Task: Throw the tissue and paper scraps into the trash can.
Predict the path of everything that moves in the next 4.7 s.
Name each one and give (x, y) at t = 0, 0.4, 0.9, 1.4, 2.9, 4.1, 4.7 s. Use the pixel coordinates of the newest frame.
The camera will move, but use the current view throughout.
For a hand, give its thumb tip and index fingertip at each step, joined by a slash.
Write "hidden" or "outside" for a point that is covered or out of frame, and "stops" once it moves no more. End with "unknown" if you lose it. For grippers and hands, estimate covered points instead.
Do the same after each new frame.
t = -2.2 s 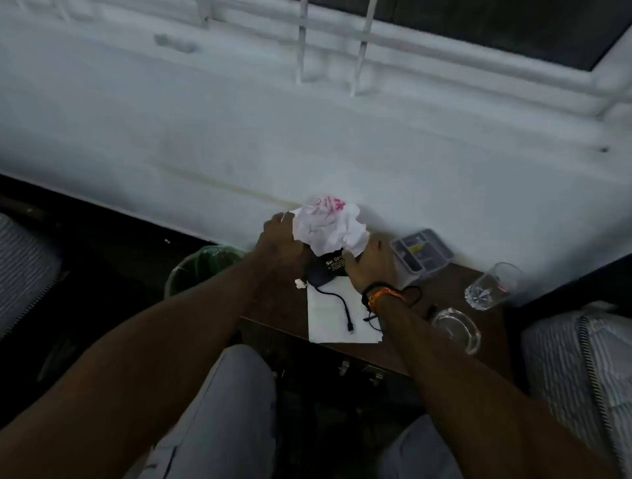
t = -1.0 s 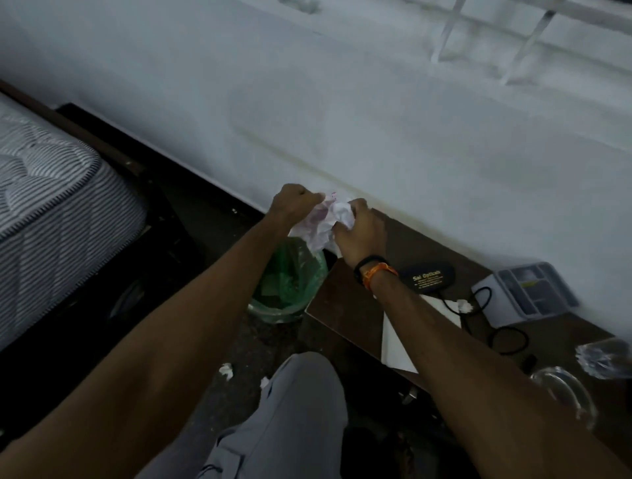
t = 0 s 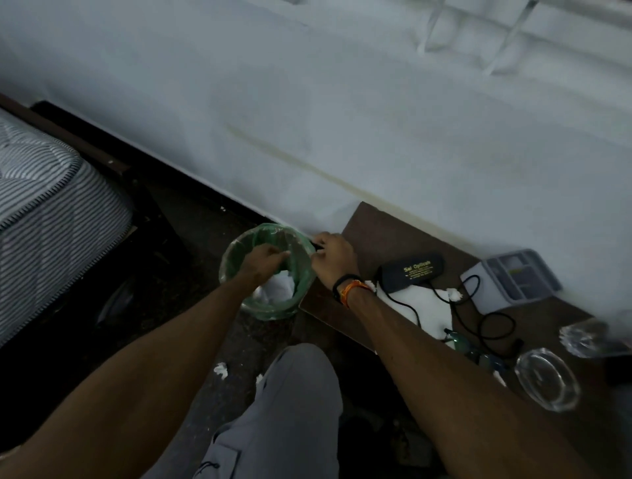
small white paper scrap: (370, 284) (370, 284) (373, 283) (367, 276) (409, 315) (245, 279) hidden
small white paper scrap: (454, 294) (454, 294) (461, 297) (458, 296) (485, 377) (276, 271) hidden
left hand: (290, 252)/(286, 262) (362, 282)/(361, 277) (367, 287)/(367, 290) (368, 277)/(364, 280) (413, 343)/(420, 325) (235, 283)/(241, 278) (210, 303)/(212, 302)
right hand: (316, 255)/(312, 245) (418, 279)/(408, 272) (472, 314)/(468, 309) (469, 306)/(469, 297) (486, 383)/(486, 386) (281, 269)/(281, 272) (239, 292)/(236, 290)

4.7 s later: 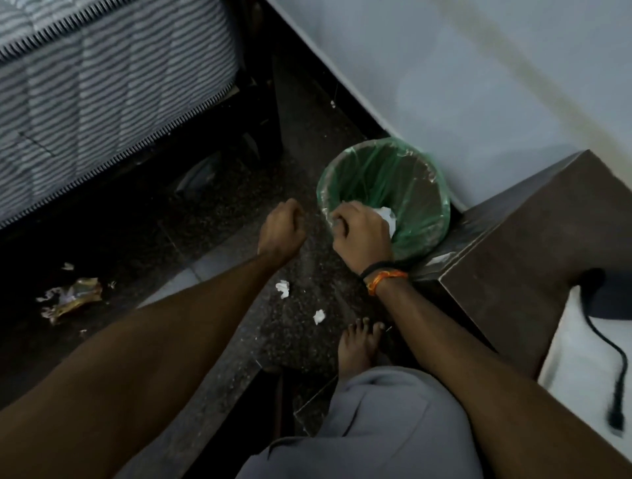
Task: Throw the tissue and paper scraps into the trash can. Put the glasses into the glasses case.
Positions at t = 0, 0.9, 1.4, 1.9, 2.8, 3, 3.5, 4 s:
small white paper scrap: (282, 288) (283, 285) (283, 284) (311, 225) hidden hidden hidden hidden
small white paper scrap: (319, 316) (314, 319) (312, 290) (332, 230) hidden hidden hidden hidden
black glasses case: (608, 294) (608, 294) (608, 294) (608, 294) (608, 294) (608, 294) (608, 294) outside
left hand: (297, 221)/(300, 220) (287, 293)/(287, 287) (284, 289)/(283, 283) (314, 233)/(316, 229) (472, 234)/(489, 203) (584, 292)/(601, 261) outside outside
right hand: (341, 221)/(336, 218) (317, 316)/(312, 312) (313, 297)/(311, 299) (338, 229)/(340, 230) (560, 243)/(555, 235) outside outside outside

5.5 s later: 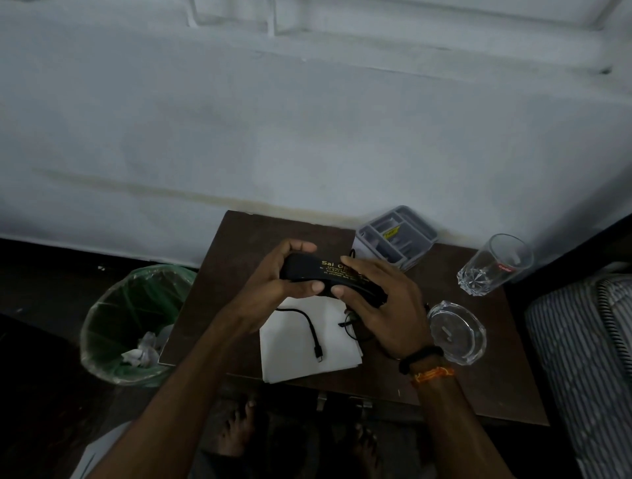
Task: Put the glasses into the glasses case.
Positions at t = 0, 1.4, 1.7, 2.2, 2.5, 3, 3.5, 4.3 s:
black glasses case: (333, 276) (352, 283) (351, 283) (302, 231) (305, 235) (308, 235) (315, 242) (351, 253)
black-framed glasses: (355, 327) (355, 327) (355, 327) (355, 327) (379, 333) (373, 333) (372, 295) (338, 274)
left hand: (322, 290)/(315, 252) (326, 312)/(326, 259) (326, 320)/(332, 256) (296, 277)/(279, 225) (299, 277)/(281, 225) (301, 278)/(284, 224) (309, 284)/(293, 228) (332, 306)/(328, 243)
right hand: (340, 286)/(345, 257) (386, 246)/(382, 255) (388, 241)/(383, 246) (374, 306)/(387, 320) (385, 338)/(383, 324) (374, 333)/(381, 318) (387, 299)/(386, 295) (356, 276)/(352, 268)

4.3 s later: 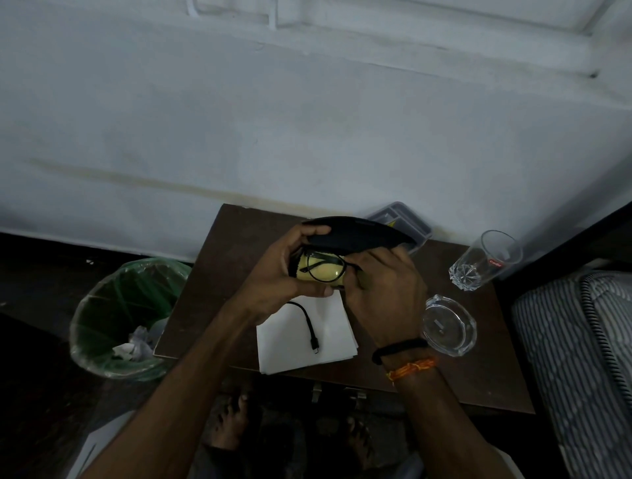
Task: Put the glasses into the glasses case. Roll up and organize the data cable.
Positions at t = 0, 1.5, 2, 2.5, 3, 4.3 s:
black glasses case: (348, 247) (338, 264) (332, 260) (274, 240) (261, 246) (252, 253)
black data cable: (305, 313) (305, 313) (305, 313) (305, 313) (336, 279) (315, 242)
left hand: (330, 297)/(327, 236) (315, 258)/(316, 244) (314, 274)/(312, 240) (270, 261)/(251, 224) (254, 275)/(232, 243) (303, 246)/(303, 244)
right hand: (354, 269)/(350, 260) (358, 263)/(359, 250) (352, 257)/(357, 249) (342, 260)/(346, 249) (343, 280)/(344, 277) (331, 252)/(330, 241)

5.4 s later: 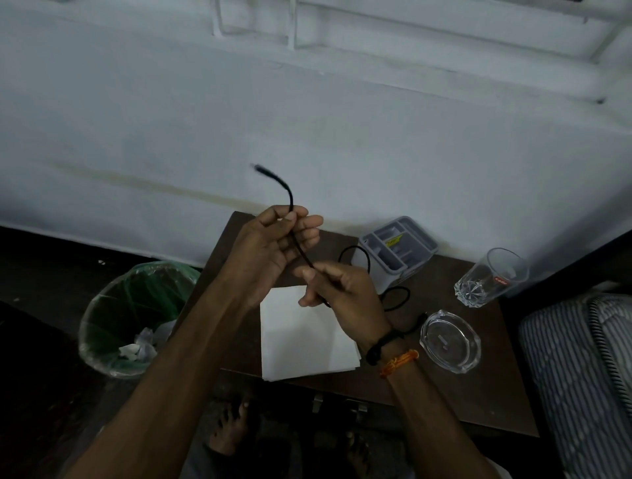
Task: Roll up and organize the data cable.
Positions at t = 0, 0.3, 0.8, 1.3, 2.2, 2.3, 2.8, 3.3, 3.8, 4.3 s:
black data cable: (304, 255) (328, 240) (340, 229) (321, 254) (338, 259) (345, 261) (336, 244) (335, 249) (364, 269) (356, 254)
left hand: (293, 217)/(307, 215) (293, 238)/(316, 218) (310, 247)/(313, 232) (327, 249)/(354, 245) (335, 258)/(345, 266) (338, 265)/(347, 284) (322, 230)/(344, 223) (328, 234)/(340, 223) (361, 273)/(365, 290) (354, 249)/(371, 248)
right hand: (308, 270)/(298, 273) (341, 255)/(335, 254) (365, 244)/(361, 234) (359, 250)/(349, 241) (352, 256)/(348, 267) (362, 254)/(355, 261) (348, 260)/(349, 282) (342, 271)/(350, 289) (373, 260)/(382, 268) (380, 258)/(372, 259)

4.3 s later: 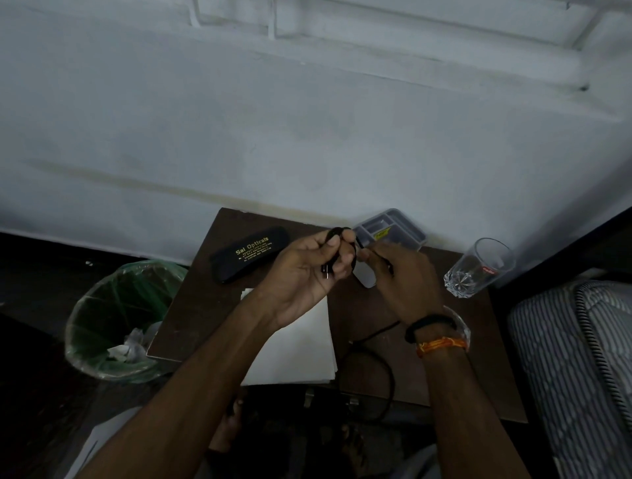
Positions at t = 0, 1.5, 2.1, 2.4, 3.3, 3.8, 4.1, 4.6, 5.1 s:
black data cable: (341, 247) (341, 242) (344, 250) (351, 263) (329, 257) (350, 274) (348, 280) (348, 283) (347, 272)
left hand: (339, 242)/(356, 241) (339, 238)/(361, 238) (346, 249)/(354, 256) (344, 244)/(357, 274) (332, 243)/(336, 252) (348, 265)/(359, 289) (341, 261)/(350, 285) (343, 258)/(345, 273) (347, 262)/(350, 252)
right hand: (366, 251)/(359, 253) (365, 249)/(362, 269) (362, 262)/(357, 275) (365, 234)/(372, 250) (334, 276)/(334, 291) (360, 248)/(359, 252) (351, 266)/(344, 255) (350, 264)/(348, 253) (358, 255)/(357, 246)

